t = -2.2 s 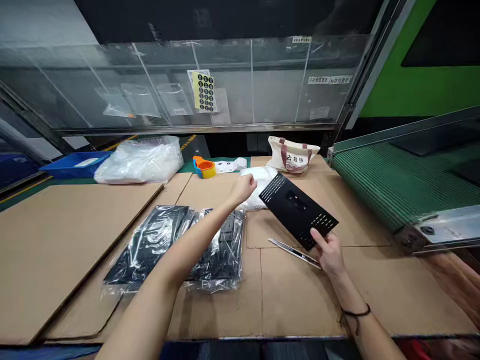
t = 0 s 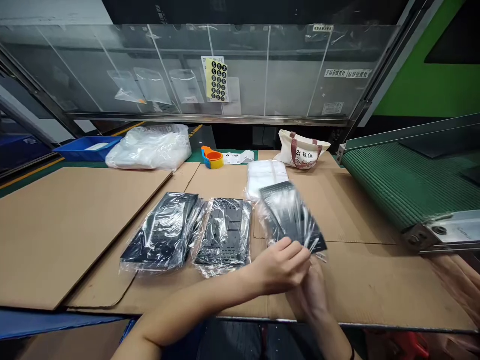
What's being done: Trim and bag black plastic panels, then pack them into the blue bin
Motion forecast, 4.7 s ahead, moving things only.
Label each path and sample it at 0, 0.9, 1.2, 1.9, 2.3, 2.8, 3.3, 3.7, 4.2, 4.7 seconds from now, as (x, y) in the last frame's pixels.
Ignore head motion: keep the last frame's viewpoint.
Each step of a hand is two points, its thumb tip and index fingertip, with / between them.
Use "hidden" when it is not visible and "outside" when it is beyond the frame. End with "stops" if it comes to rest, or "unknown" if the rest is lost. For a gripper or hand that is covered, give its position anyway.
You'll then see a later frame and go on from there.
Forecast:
black slotted plastic panel: (293, 220) (283, 217) (226, 218) (230, 234) (228, 241) (241, 249) (251, 231) (224, 236) (224, 235) (221, 229)
clear plastic bag: (289, 218) (283, 215) (226, 222) (230, 236) (228, 243) (243, 248) (251, 231) (224, 237) (224, 236) (221, 230)
stack of bagged black panels: (224, 235) (224, 235) (224, 235) (231, 240) (230, 246) (245, 262) (254, 246) (225, 241) (225, 239) (222, 235)
left hand: (304, 258)/(297, 263) (270, 246)/(277, 238) (212, 220)/(215, 212) (212, 239)/(211, 225) (212, 253)/(199, 227) (228, 292)/(199, 227) (228, 269)/(225, 241) (208, 243)/(206, 230) (206, 250)/(201, 229) (226, 265)/(223, 242)

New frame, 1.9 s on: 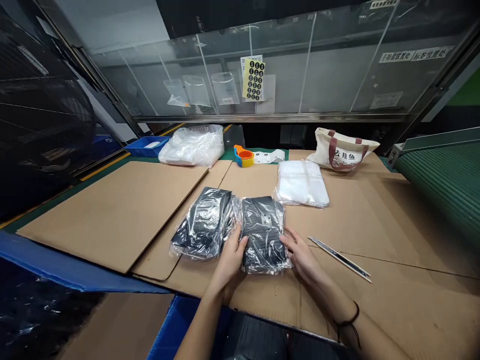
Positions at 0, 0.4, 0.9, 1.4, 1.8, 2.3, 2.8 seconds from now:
black slotted plastic panel: (263, 232) (262, 239) (279, 250) (285, 232) (257, 233) (257, 232) (255, 226)
clear plastic bag: (263, 234) (262, 241) (280, 250) (285, 232) (257, 234) (257, 233) (255, 227)
stack of bagged black panels: (263, 238) (263, 245) (280, 263) (286, 248) (257, 237) (257, 235) (253, 232)
left hand: (246, 235)/(243, 221) (248, 249)/(234, 221) (269, 291)/(237, 222) (262, 267)/(258, 238) (243, 238)/(240, 224) (240, 244)/(236, 223) (258, 262)/(256, 239)
right hand: (279, 233)/(278, 224) (273, 251)/(277, 223) (273, 290)/(292, 228) unknown

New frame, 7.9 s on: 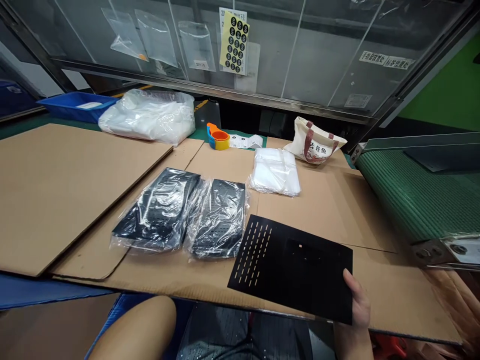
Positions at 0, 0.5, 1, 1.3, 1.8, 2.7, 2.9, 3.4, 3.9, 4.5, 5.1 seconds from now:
black slotted plastic panel: (293, 267) (293, 269) (296, 276) (288, 284) (283, 263) (285, 267) (284, 269) (287, 257) (282, 252) (284, 254) (334, 194)
right hand: (342, 270)/(329, 262) (343, 273)/(331, 264) (343, 273)/(330, 266) (334, 273)/(326, 267) (329, 248)/(318, 246) (333, 275)/(317, 261) (307, 289)/(308, 262) (328, 271)/(366, 252) (312, 269)/(350, 245) (316, 264)/(329, 242) (333, 218)/(334, 216)

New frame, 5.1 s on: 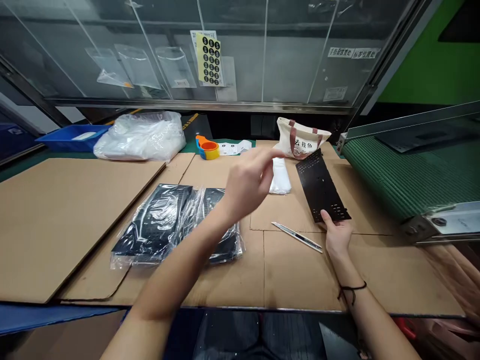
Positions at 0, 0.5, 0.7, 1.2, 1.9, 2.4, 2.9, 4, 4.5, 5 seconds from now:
black slotted plastic panel: (321, 186) (321, 190) (320, 191) (319, 191) (319, 192) (316, 194) (312, 191) (311, 196) (303, 197) (304, 197)
clear plastic bag: hidden hidden hidden hidden hidden hidden (264, 172) (262, 173) (256, 168) (231, 141)
left hand: (269, 164)/(286, 157) (273, 178)/(274, 184) (271, 176)/(272, 182) (262, 176)/(265, 179) (259, 176)/(262, 180) (260, 182)/(258, 181) (264, 182)/(260, 182) (261, 164)/(258, 163) (247, 150)/(246, 154) (222, 137)/(228, 139)
right hand: (322, 209)/(324, 207) (324, 210)/(325, 208) (323, 211)/(323, 208) (324, 210)/(324, 209) (324, 211)/(324, 208) (321, 212)/(321, 208) (318, 213)/(317, 208) (314, 213)/(311, 213) (309, 215)/(308, 219) (309, 215)/(310, 219)

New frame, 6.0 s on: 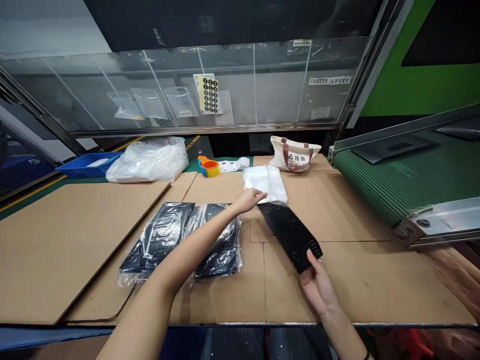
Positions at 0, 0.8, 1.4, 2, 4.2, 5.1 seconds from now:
black slotted plastic panel: (291, 234) (275, 232) (277, 209) (213, 236) (208, 241) (208, 241)
clear plastic bag: (266, 196) (263, 212) (276, 209) (212, 238) (208, 244) (208, 244)
black slotted plastic panel: (394, 148) (394, 148) (394, 148) hidden (318, 180) (236, 284)
left hand: (267, 193)/(263, 203) (282, 228)/(289, 214) (263, 255)/(267, 233) (207, 281)/(215, 305) (252, 287)/(264, 284) (240, 272)/(254, 281)
right hand: (307, 250)/(305, 244) (286, 248)/(286, 245) (282, 240)/(278, 230) (205, 270)/(200, 252) (331, 195)/(340, 190) (295, 246)/(289, 245)

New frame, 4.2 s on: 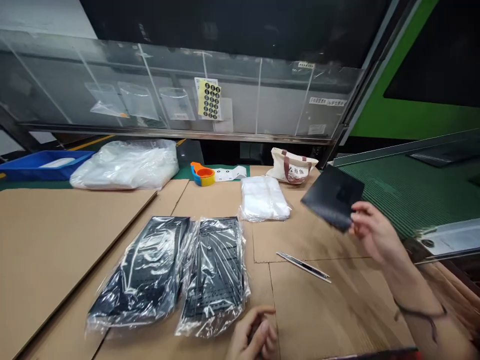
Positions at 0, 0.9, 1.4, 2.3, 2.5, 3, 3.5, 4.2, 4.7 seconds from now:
black slotted plastic panel: (333, 197) (269, 334) (266, 339) (267, 326) (267, 323) (283, 327) (260, 309) (285, 304) (283, 304)
silver utility knife: (304, 266) (319, 260) (298, 275) (293, 279) (289, 285) (316, 248) hidden hidden hidden
left hand: (270, 322)/(278, 314) (264, 309)/(274, 315) (264, 318)/(270, 330) (261, 314)/(270, 326) (259, 309)/(270, 323) (268, 308)/(269, 296) (256, 307)/(261, 295) (229, 316)/(244, 316) (225, 292)/(234, 274)
right hand: (347, 213)/(354, 208) (321, 271)/(310, 269) (314, 288)/(293, 266) (312, 294)/(294, 275) (313, 296)/(293, 276) (322, 267)/(308, 254) unknown

